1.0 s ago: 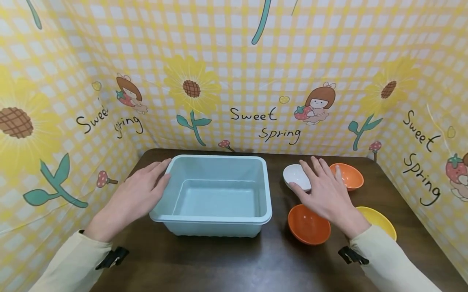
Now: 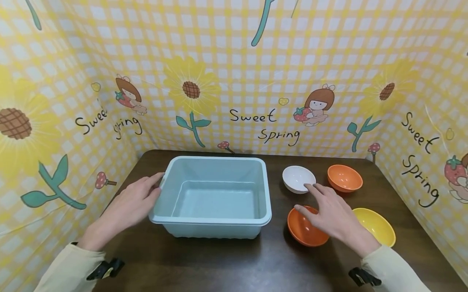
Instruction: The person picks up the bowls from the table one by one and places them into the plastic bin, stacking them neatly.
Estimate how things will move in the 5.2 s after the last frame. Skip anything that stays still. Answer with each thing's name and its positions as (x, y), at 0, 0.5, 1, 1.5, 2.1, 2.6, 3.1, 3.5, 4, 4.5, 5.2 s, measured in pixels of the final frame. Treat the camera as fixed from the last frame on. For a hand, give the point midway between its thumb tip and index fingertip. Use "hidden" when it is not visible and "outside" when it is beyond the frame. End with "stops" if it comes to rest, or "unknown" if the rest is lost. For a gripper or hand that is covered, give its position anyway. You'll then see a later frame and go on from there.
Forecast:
right hand: (292, 193) (293, 210) (296, 221) (299, 224) (301, 223) (300, 223) (300, 223) (302, 223) (301, 223) (300, 223) (300, 218)

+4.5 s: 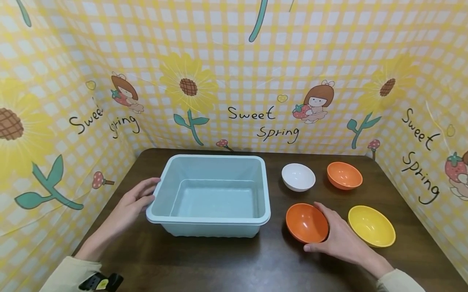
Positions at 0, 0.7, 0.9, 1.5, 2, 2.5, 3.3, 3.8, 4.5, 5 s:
orange bowl: (307, 223) (307, 219) (309, 215) (313, 205) (311, 202) (310, 195) (301, 185) (287, 180) (264, 173) (251, 168)
right hand: (300, 222) (299, 216) (302, 213) (305, 202) (304, 199) (303, 192) (294, 182) (281, 177) (258, 170) (245, 164)

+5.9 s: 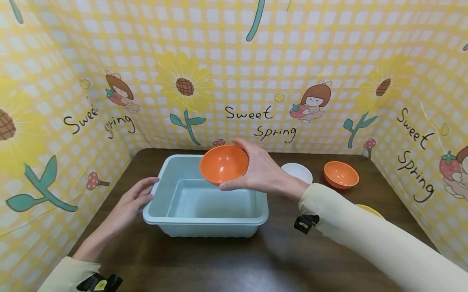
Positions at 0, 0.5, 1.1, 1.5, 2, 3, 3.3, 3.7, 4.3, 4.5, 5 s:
orange bowl: (224, 165) (210, 162) (199, 163) (192, 166) (189, 166) (186, 179) (186, 184) (188, 189) (187, 192) stops
right hand: (218, 162) (205, 158) (194, 159) (187, 161) (185, 162) (182, 175) (183, 180) (184, 186) (183, 191) (184, 193) (186, 193)

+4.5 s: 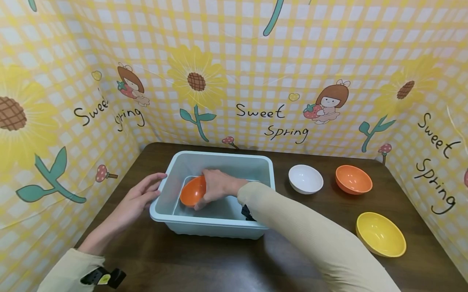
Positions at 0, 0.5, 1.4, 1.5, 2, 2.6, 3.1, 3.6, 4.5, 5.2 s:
right hand: (191, 190) (194, 191) (193, 190) (193, 189) (192, 182) (191, 179) (196, 179) (213, 184) (257, 201) (281, 211)

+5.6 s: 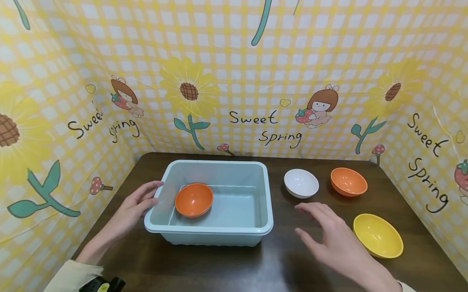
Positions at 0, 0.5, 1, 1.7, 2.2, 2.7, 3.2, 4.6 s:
right hand: (287, 218) (302, 218) (314, 220) (337, 223) (355, 227) (363, 228) (368, 232) (367, 229)

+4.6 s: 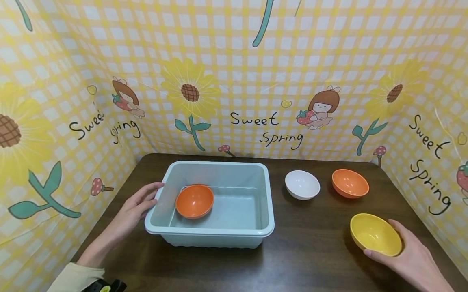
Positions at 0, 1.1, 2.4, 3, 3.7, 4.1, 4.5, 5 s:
yellow bowl: (376, 235) (364, 225) (341, 206) (326, 195) (302, 185) (282, 179) (267, 176) (245, 173)
right hand: (368, 231) (356, 221) (333, 202) (315, 193) (293, 183) (274, 177) (259, 174) (238, 171)

